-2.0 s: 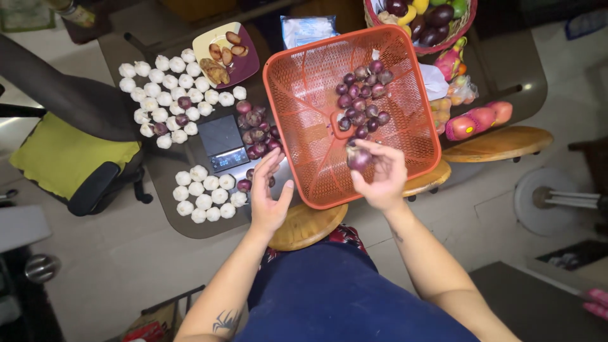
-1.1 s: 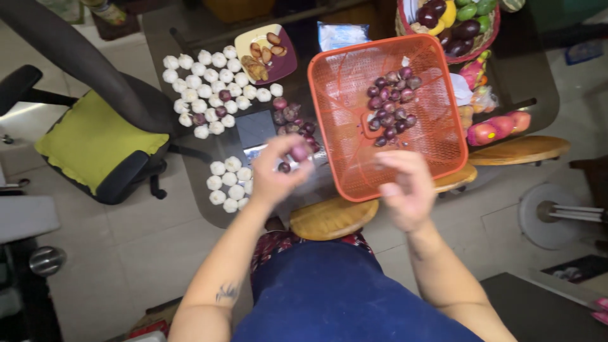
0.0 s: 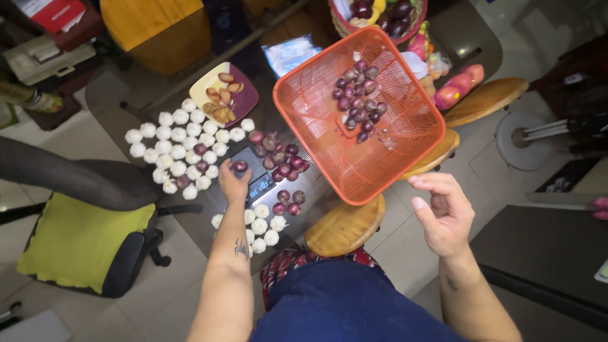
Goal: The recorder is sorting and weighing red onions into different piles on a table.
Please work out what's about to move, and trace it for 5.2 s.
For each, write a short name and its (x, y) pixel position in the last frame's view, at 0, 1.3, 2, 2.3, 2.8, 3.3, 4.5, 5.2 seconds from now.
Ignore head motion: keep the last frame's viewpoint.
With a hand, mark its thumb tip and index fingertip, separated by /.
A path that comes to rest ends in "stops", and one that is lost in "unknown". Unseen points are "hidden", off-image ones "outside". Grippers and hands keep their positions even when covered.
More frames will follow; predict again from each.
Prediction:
red onion: (239, 166) (213, 207) (239, 180) (240, 181) hidden hidden (277, 196) (277, 196)
left hand: (251, 171)/(229, 159) (222, 258)/(164, 236) (241, 187)/(238, 172) (242, 186)/(239, 173) (270, 206)/(275, 194) (282, 207)/(278, 186) (389, 176)/(364, 137) (385, 164)/(360, 137)
right hand: (414, 200)/(419, 186) (354, 195)/(357, 184) (388, 200)/(393, 191) (396, 200)/(401, 192) (391, 197)/(397, 188) (396, 194)/(401, 186) (399, 106)/(395, 95) (389, 111)/(388, 98)

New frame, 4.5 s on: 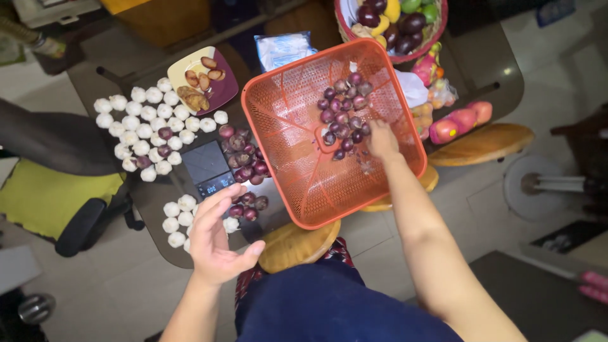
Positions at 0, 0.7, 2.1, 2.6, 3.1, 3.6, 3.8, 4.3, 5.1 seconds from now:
red onion: hidden hidden (210, 250) (127, 218) (177, 176) (182, 167) (168, 174) (95, 208) (166, 175)
left hand: (263, 240)/(227, 199) (271, 222)/(237, 192) (208, 268)/(190, 253) (148, 219)/(129, 208) (189, 180)/(177, 167) (193, 175)/(179, 157) (184, 178)/(162, 162) (75, 237)/(27, 220) (175, 176)/(161, 161)
right hand: (370, 135)/(369, 122) (366, 135)/(368, 121) (221, 257)/(226, 228) (205, 260)/(202, 236) (240, 259)/(239, 245) (256, 271)/(261, 255) (246, 262)/(248, 247) (201, 257)/(197, 246) (244, 273)/(243, 265)

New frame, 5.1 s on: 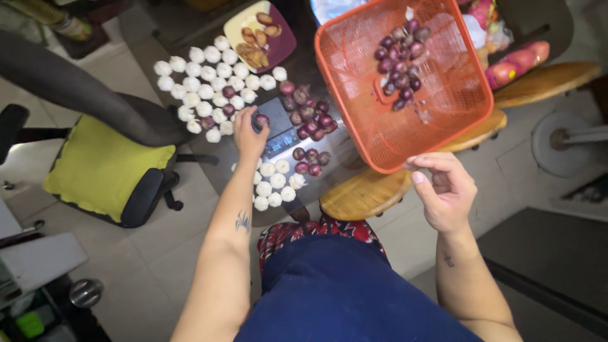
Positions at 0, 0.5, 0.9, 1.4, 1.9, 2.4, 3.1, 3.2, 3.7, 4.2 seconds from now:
red onion: (260, 121) (259, 119) (311, 116) (320, 114) (322, 141) (317, 163) (326, 159) (328, 160) (322, 161) (306, 156)
piece of onion skin: hidden hidden hidden hidden hidden hidden hidden hidden (338, 158) (358, 152)
left hand: (265, 124)/(254, 106) (268, 133)/(269, 116) (313, 126)/(315, 106) (318, 122)/(323, 102) (327, 153)/(316, 123) (319, 173)/(312, 144) (325, 168)/(322, 146) (326, 170)/(328, 149) (331, 171)/(310, 145) (317, 168)/(295, 147)
right hand: (415, 174)/(420, 163) (437, 181)/(443, 171) (435, 174)/(441, 164) (453, 178)/(459, 169) (358, 156)/(359, 134) (324, 164)/(321, 151) (329, 166)/(328, 150) (329, 163)/(329, 150) (340, 153)/(339, 151) (357, 136)/(357, 135)

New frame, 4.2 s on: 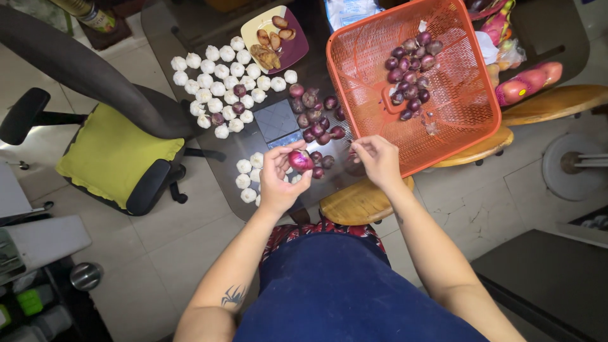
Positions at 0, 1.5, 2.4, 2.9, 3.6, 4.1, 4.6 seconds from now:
red onion: (300, 160) (315, 169) (316, 167) (267, 125) stops
piece of onion skin: (353, 160) hidden hidden (333, 154) stops
left hand: (312, 172)/(290, 150) (329, 181)/(300, 170) (329, 176)/(306, 161) (277, 128)/(264, 119) (276, 136)/(260, 113) (264, 150)/(241, 132) (262, 150)/(243, 133)
right hand: (356, 144)/(355, 143) (336, 164)/(336, 156) (329, 186)/(328, 170) (379, 171)/(380, 160) (391, 171)/(392, 163) (378, 168)/(377, 162) (359, 154)/(358, 145)

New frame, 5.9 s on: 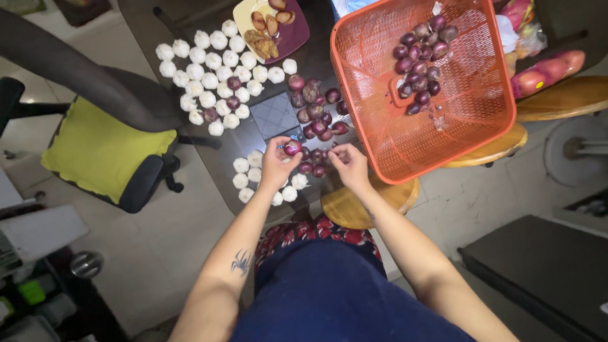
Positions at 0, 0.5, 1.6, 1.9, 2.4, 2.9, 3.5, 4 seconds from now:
red onion: (293, 147) (319, 177) (337, 193) (336, 195) (340, 196) (340, 189) (337, 177) (345, 180)
piece of onion skin: (333, 150) (329, 174) hidden hidden hidden hidden hidden hidden
left hand: (300, 154)/(289, 141) (325, 187)/(317, 157) (331, 188)/(336, 169) (319, 182)/(334, 168) (322, 190)/(337, 169) (330, 191)/(336, 170) (332, 186)/(325, 156) (344, 195)/(329, 169)
right hand: (331, 153)/(334, 151) (336, 183)/(338, 178) (345, 203)/(343, 199) (343, 206)/(348, 199) (347, 207)/(358, 198) (349, 202)/(357, 181) (369, 195)/(382, 184) (368, 199)/(372, 192)

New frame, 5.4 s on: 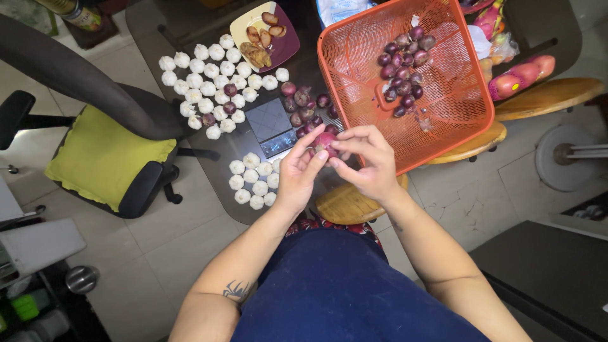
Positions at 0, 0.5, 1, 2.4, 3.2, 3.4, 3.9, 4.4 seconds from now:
red onion: (326, 144) (329, 147) (331, 149) (316, 122) (306, 115) (308, 116) (307, 128) (317, 131)
left hand: (325, 154)/(323, 127) (328, 158)/(325, 131) (330, 159)/(327, 132) (317, 124)/(315, 115) (312, 115)/(300, 111) (310, 114)/(301, 113) (313, 123)/(307, 119) (318, 138)/(310, 130)
right hand: (332, 162)/(336, 144) (339, 153)/(342, 132) (342, 158)/(340, 135) (371, 137)/(372, 116) (436, 117)/(432, 112) (435, 117)/(432, 111) (433, 116)/(430, 111) (426, 118)/(422, 113)

